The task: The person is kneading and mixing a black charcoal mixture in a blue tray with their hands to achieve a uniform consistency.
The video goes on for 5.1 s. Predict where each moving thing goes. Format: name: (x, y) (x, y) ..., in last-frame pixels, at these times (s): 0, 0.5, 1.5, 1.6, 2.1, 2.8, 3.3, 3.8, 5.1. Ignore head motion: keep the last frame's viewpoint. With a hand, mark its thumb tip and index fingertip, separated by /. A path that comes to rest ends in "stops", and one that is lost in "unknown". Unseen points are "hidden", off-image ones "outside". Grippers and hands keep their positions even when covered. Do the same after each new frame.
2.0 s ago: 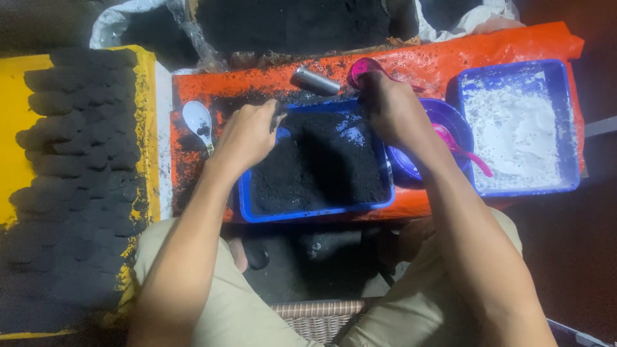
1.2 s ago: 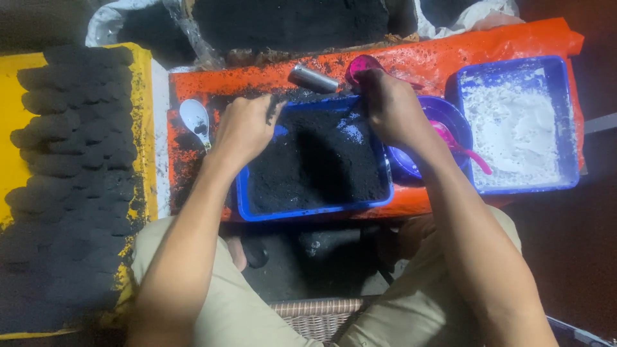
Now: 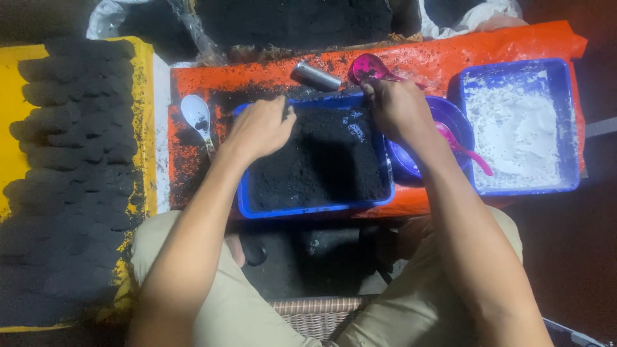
left hand: (293, 119)/(286, 112) (283, 117)/(279, 115) (302, 169)/(308, 145) (300, 159)/(301, 154) (278, 152)/(278, 130) (272, 128)/(283, 100) (285, 113)/(275, 127) (283, 119)/(275, 128) (292, 144)/(284, 121)
right hand: (365, 89)/(370, 99) (360, 103)/(361, 102) (327, 186)/(329, 139) (325, 174)/(326, 147) (333, 134)/(335, 118) (349, 100)/(347, 89) (350, 85)/(354, 95) (337, 121)/(343, 113) (332, 102)/(333, 95)

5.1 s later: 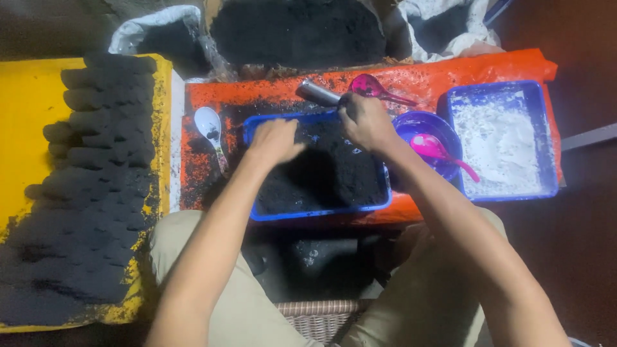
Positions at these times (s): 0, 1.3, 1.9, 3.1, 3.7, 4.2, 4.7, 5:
left hand: (303, 149)/(295, 129) (327, 164)/(324, 148) (317, 125)/(313, 120) (296, 127)/(305, 107) (296, 125)/(294, 102) (297, 129)/(301, 123) (330, 174)/(326, 163) (351, 192)/(372, 184)
right hand: (340, 110)/(341, 105) (356, 106)/(357, 108) (353, 118)/(355, 115) (351, 120)/(349, 104) (305, 177)/(299, 175) (341, 134)/(341, 127) (366, 130)/(365, 118) (363, 123)/(365, 117)

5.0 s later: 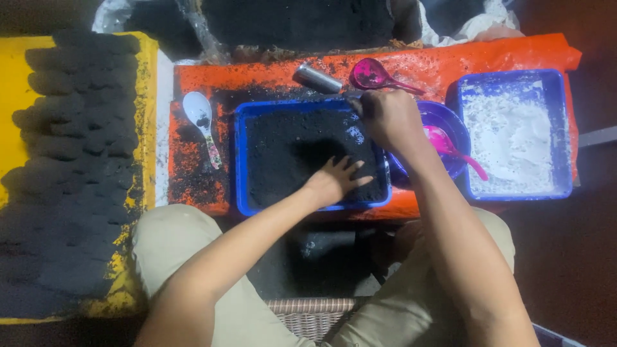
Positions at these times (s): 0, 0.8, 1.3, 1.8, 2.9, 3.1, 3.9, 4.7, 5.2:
left hand: (346, 188)/(370, 180) (307, 126)/(310, 115) (294, 120)/(292, 95) (292, 118)/(290, 122) (302, 100)/(289, 115) (292, 108)/(291, 83) (297, 113)/(295, 113) (302, 169)/(299, 133) (303, 142)/(302, 126)
right hand: (361, 114)/(363, 108) (330, 169)/(326, 127) (320, 157)/(314, 146) (350, 115)/(343, 91) (367, 78)/(367, 90) (372, 74)/(371, 81) (359, 106)/(355, 101) (320, 157)/(312, 137) (342, 122)/(347, 105)

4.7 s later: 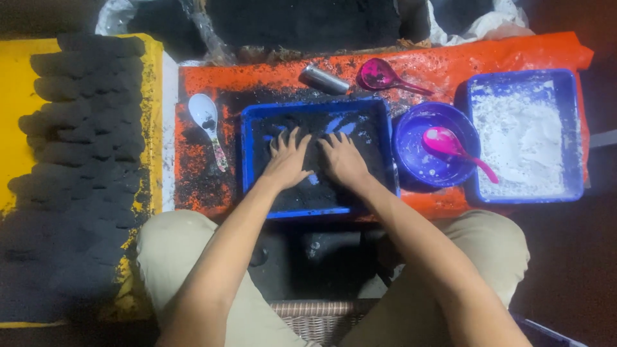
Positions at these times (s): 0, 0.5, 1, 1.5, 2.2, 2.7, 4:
left hand: (311, 174)/(309, 137) (313, 147)/(312, 130) (317, 121)/(315, 116) (298, 118)/(299, 122) (295, 121)/(311, 108) (314, 117)/(313, 109) (311, 143)/(312, 138)
right hand: (328, 160)/(320, 141) (354, 128)/(358, 110) (363, 90)/(369, 102) (364, 108)/(366, 102) (360, 101)/(362, 81) (373, 88)/(372, 91) (364, 179)/(375, 147)

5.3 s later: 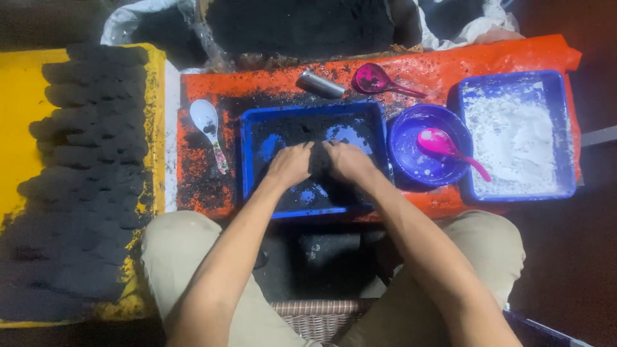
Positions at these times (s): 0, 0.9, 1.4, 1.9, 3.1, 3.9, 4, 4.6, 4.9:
left hand: (314, 161)/(314, 150) (299, 125)/(297, 107) (286, 122)/(294, 113) (289, 118)/(292, 111) (301, 119)/(305, 112) (298, 116)/(301, 102) (289, 124)/(297, 100) (295, 134)/(293, 128) (296, 142)/(299, 135)
right hand: (332, 168)/(321, 145) (353, 126)/(350, 102) (356, 101)/(362, 102) (351, 105)/(354, 88) (359, 100)/(358, 102) (356, 129)/(355, 116) (349, 134)/(345, 116) (338, 151)/(338, 151) (352, 158)/(348, 139)

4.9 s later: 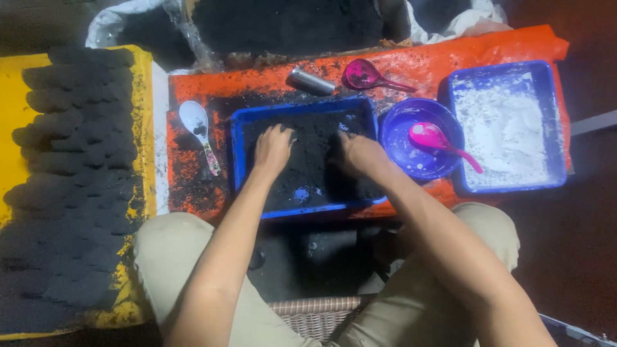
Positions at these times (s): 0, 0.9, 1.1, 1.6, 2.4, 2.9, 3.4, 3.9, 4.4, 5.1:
black charcoal mixture: (308, 159) (309, 159) (309, 154) (310, 157) (310, 162) (309, 162) (308, 155) (315, 148) (311, 158) (313, 157)
left hand: (289, 141)/(291, 134) (304, 206)/(293, 147) (308, 180)/(297, 139) (253, 214)/(278, 153) (258, 219)/(283, 160) (294, 209)/(295, 150) (298, 188)/(303, 158) (300, 155)/(297, 129) (291, 119)/(285, 113) (286, 108)/(279, 123)
right hand: (345, 155)/(340, 136) (331, 205)/(324, 142) (314, 187)/(319, 138) (368, 193)/(343, 145) (372, 195)/(346, 152) (345, 187)/(324, 144) (324, 178)/(312, 154) (336, 142)/(327, 115) (349, 114)/(351, 100) (353, 93)/(353, 82)

